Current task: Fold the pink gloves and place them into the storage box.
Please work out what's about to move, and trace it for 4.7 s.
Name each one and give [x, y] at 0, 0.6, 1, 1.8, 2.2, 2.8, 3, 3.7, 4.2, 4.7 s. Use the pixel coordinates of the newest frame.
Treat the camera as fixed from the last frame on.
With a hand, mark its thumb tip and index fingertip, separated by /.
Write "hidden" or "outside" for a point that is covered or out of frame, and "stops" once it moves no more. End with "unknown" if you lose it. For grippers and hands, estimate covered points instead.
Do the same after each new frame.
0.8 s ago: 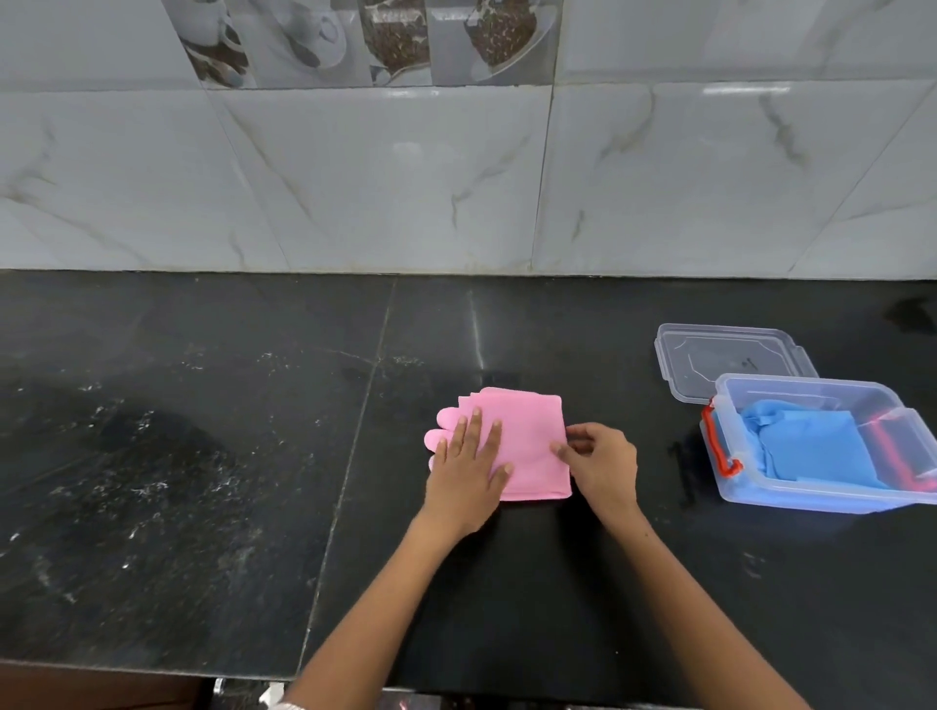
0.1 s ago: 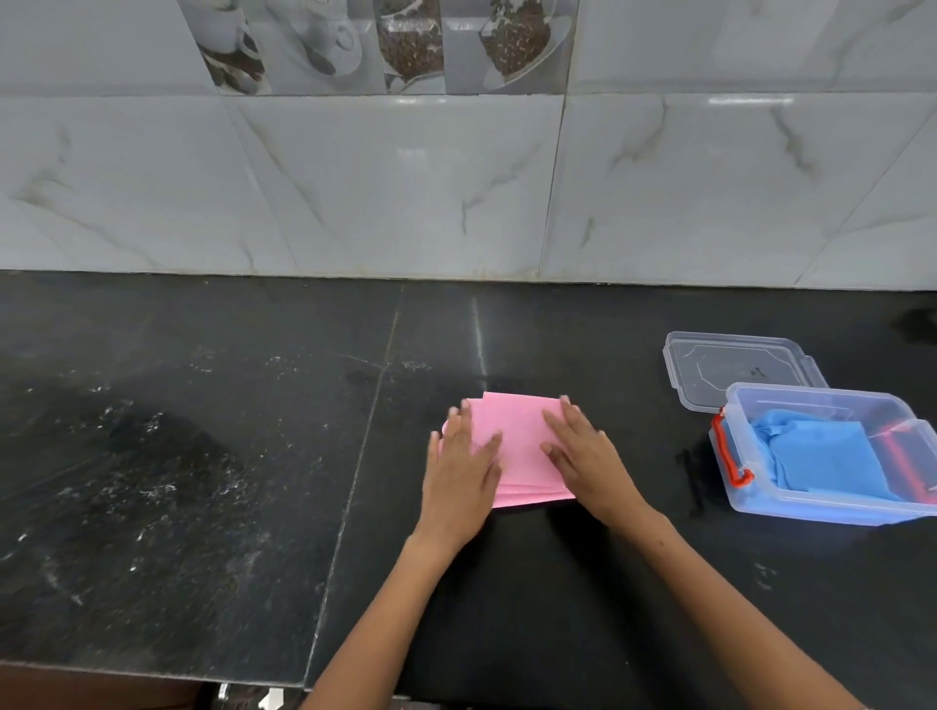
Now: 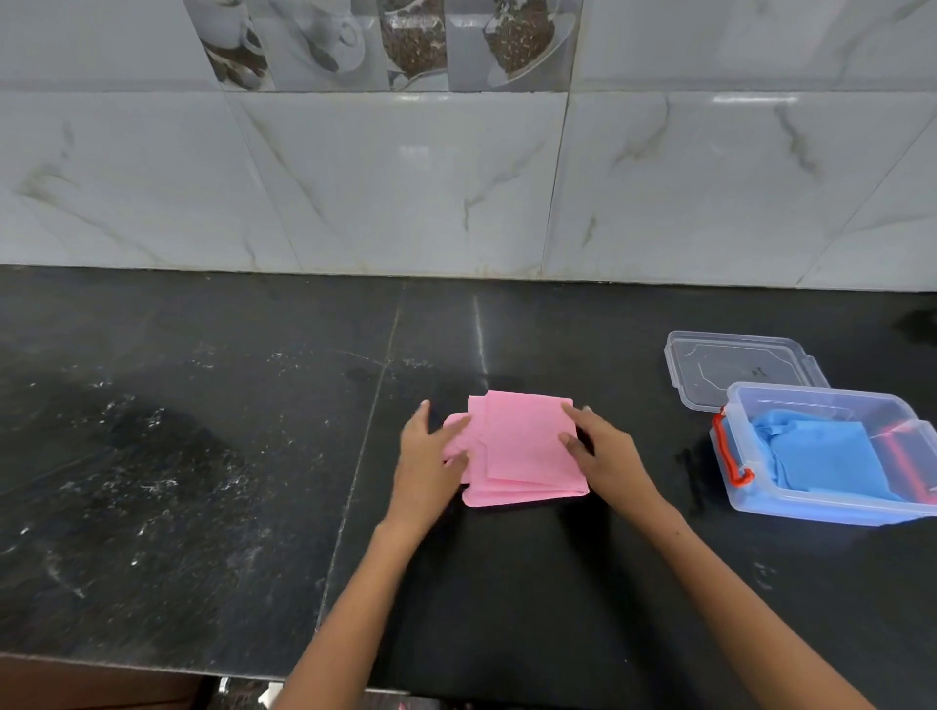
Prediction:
pink rubber gloves: [517, 448] [515, 448] [517, 450] [519, 451] [538, 443] [832, 425] [874, 436] [870, 442] [866, 441] [833, 456]
left hand: [464, 448]/[467, 411] [469, 481]/[470, 435] [458, 475]/[458, 430] [461, 478]/[452, 433] [475, 461]/[466, 411] [740, 437]/[732, 381] [794, 446]/[767, 390] [803, 455]/[772, 397] [830, 466]/[815, 397] [790, 466]/[789, 404]
right hand: [563, 435]/[565, 401] [560, 455]/[555, 415] [562, 455]/[559, 412] [567, 457]/[563, 414] [588, 447]/[586, 400] [882, 433]/[869, 378] [922, 447]/[900, 394] [912, 461]/[894, 405] [891, 477]/[849, 421] [859, 491]/[813, 437]

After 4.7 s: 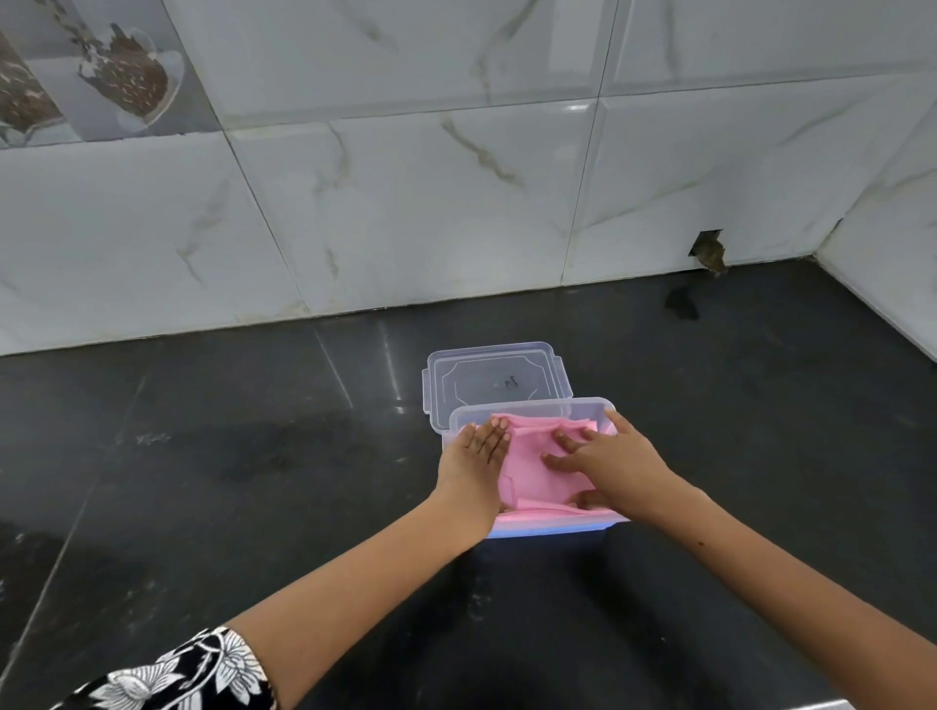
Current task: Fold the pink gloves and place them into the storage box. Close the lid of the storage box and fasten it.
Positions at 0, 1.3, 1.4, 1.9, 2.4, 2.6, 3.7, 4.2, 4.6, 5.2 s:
pink rubber gloves: [537, 467] [489, 499] [486, 488] stops
clear plastic lid: [496, 381] [496, 381] [496, 381] [496, 385] [477, 366] [469, 363] [495, 475] stops
clear storage box with red latches: [534, 479] [534, 479] [534, 479] [534, 479] [534, 479] [534, 479] [534, 479] [534, 479] [491, 489] [491, 492]
left hand: [507, 483]/[507, 418] [439, 484]/[462, 453] [426, 447]/[453, 425] [422, 392]/[425, 390] [386, 378]/[407, 363] [345, 394]/[371, 363] [407, 479]/[399, 477] [407, 472]/[403, 476] [409, 468]/[401, 488] [390, 466]/[395, 507]
right hand: [572, 494]/[536, 446] [528, 474]/[507, 461] [538, 439]/[523, 425] [584, 404]/[559, 383] [561, 373]/[560, 346] [560, 364]/[570, 344] [560, 446]/[568, 450] [560, 439]/[569, 447] [563, 436]/[574, 444] [564, 435]/[580, 462]

